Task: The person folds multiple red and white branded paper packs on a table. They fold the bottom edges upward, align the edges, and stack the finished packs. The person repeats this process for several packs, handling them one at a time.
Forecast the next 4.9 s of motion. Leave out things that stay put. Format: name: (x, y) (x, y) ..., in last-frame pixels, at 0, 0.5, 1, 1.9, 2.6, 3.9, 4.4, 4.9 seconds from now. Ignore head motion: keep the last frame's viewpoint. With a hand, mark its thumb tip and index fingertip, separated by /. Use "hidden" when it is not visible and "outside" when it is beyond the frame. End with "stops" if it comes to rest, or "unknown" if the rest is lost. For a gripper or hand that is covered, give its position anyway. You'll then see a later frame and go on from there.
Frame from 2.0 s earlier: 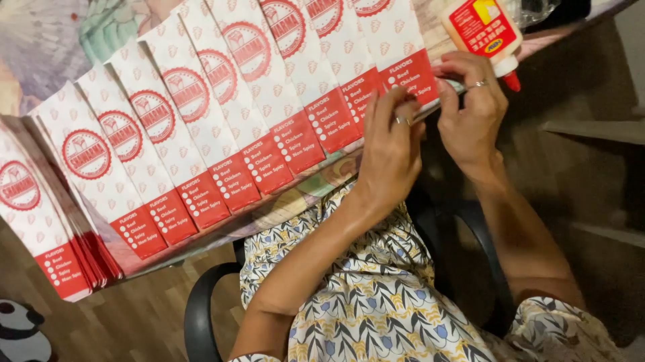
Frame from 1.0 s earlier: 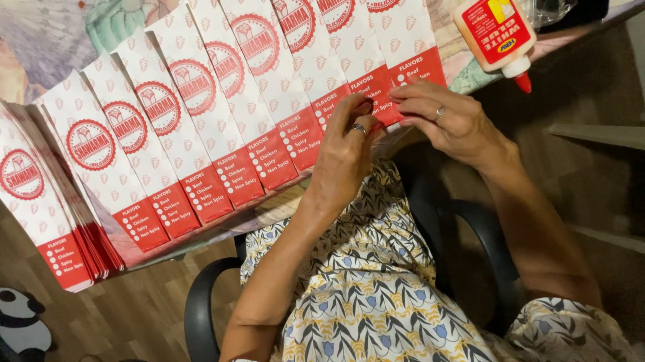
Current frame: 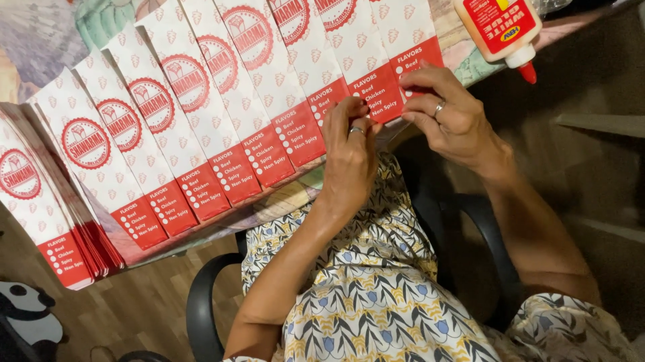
left hand: (372, 119)/(366, 123) (372, 120)/(365, 123) (367, 119)/(364, 113) (384, 112)/(368, 112) (362, 122)/(364, 116) (363, 124)/(369, 116) (362, 124)/(367, 119) (380, 119)/(371, 117)
right hand: (406, 110)/(408, 105) (402, 107)/(409, 102) (399, 92)/(406, 88) (395, 92)/(404, 86) (394, 94)/(404, 87) (409, 95)/(411, 85) (397, 100)/(408, 86) (416, 84)/(410, 82)

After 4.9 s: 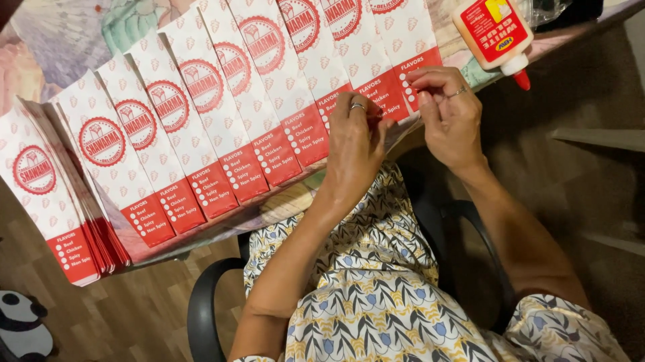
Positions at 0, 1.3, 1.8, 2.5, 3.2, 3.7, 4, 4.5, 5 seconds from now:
red and white shawarma paper pack: (315, 55) (315, 60) (315, 59) (320, 64) (321, 68) stops
left hand: (386, 120)/(378, 118) (338, 146)/(332, 140) (344, 142)/(342, 136) (346, 144)/(344, 138) (342, 146)/(340, 146) (340, 141)/(332, 147) (328, 140)/(328, 139) (340, 140)/(333, 132) (337, 137)/(334, 132)
right hand: (420, 86)/(415, 85) (360, 138)/(354, 122) (357, 132)/(352, 120) (364, 135)/(361, 132) (363, 135)/(364, 134) (356, 127)/(366, 125) (350, 120)/(358, 114) stops

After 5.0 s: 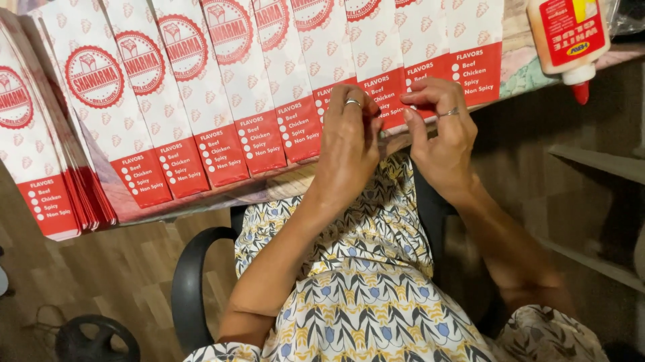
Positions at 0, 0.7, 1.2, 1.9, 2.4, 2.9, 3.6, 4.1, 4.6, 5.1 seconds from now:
red and white shawarma paper pack: (324, 44) (324, 44) (320, 48) (317, 49) (317, 49) (317, 48) (321, 53) (323, 56) stops
left hand: (377, 120)/(376, 114) (370, 125)/(376, 114) (326, 145)/(323, 138) (333, 143)/(327, 142) (335, 139)/(328, 137) (334, 140)/(329, 138) (333, 144)/(329, 143) (334, 139)/(327, 146) (327, 138)/(322, 137) (333, 140)/(321, 131)
right hand: (405, 102)/(411, 98) (400, 103)/(409, 98) (358, 136)/(356, 120) (350, 133)/(346, 120) (350, 138)/(347, 123) (349, 137)/(348, 129) (358, 139)/(363, 135) (358, 132)/(365, 131) (356, 120)/(355, 118) (353, 124)/(353, 120)

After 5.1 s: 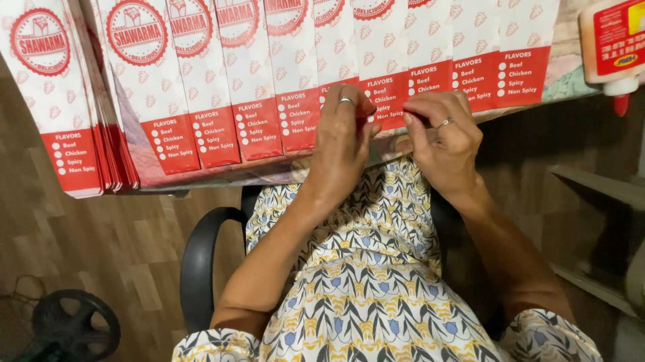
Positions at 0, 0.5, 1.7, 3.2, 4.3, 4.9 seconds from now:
left hand: (378, 124)/(370, 113) (387, 117)/(373, 114) (330, 141)/(327, 129) (328, 140)/(325, 143) (339, 130)/(324, 132) (320, 134)/(323, 132)
right hand: (404, 109)/(404, 105) (400, 108)/(403, 103) (351, 139)/(349, 122) (355, 132)/(360, 133) (347, 122)/(353, 114) (347, 117)/(352, 108)

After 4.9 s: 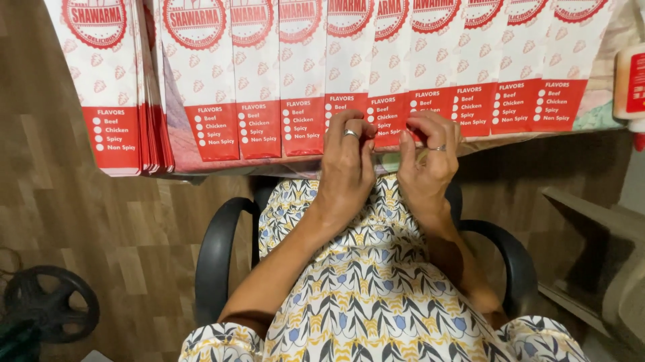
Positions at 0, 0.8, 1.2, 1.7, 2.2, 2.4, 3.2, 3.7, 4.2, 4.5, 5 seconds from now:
red and white shawarma paper pack: (347, 51) (347, 51) (346, 56) (342, 58) (342, 62) (343, 63) (341, 68) (338, 68) (337, 68) (337, 69) (332, 72)
red and white shawarma paper pack: (300, 53) (300, 53) (300, 53) (300, 53) (300, 53) (300, 53) (300, 53) (300, 53) (300, 53) (300, 53) (298, 69)
left hand: (371, 139)/(374, 138) (373, 144)/(376, 141) (329, 154)/(323, 141) (327, 152)/(326, 146) (331, 157)/(328, 152) (327, 150)/(323, 152) (322, 147)/(320, 146) (324, 143)/(322, 142) (342, 142)/(328, 138) (332, 149)/(333, 139) (273, 164)/(270, 152)
right hand: (404, 127)/(410, 119) (404, 127)/(410, 121) (358, 149)/(363, 134) (350, 153)/(349, 145) (351, 150)/(354, 148) (356, 149)/(361, 149) (358, 137)/(358, 139) (357, 134)/(355, 132) (352, 138)/(355, 133) (355, 140)/(354, 132) (300, 158)/(300, 145)

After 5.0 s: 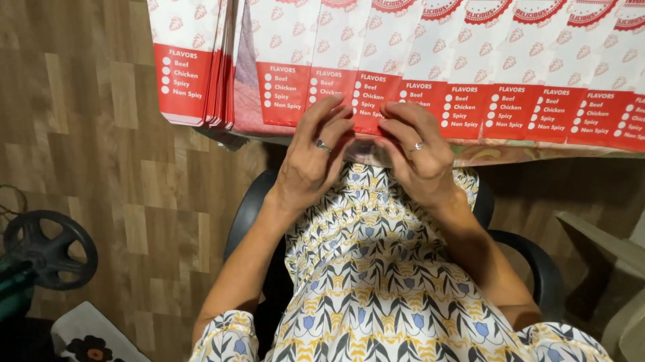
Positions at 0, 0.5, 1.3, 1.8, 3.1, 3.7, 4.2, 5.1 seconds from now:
left hand: (352, 134)/(353, 122) (351, 128)/(350, 122) (352, 124)/(349, 128) (350, 124)/(345, 115) (359, 124)/(350, 113) (353, 129)/(360, 115) (299, 132)/(296, 115) (292, 133)/(297, 124)
right hand: (375, 134)/(380, 120) (378, 135)/(380, 128) (382, 128)/(387, 131) (366, 122)/(378, 116) (384, 123)/(384, 112) (386, 122)/(382, 111) (324, 138)/(328, 115) (322, 134)/(324, 124)

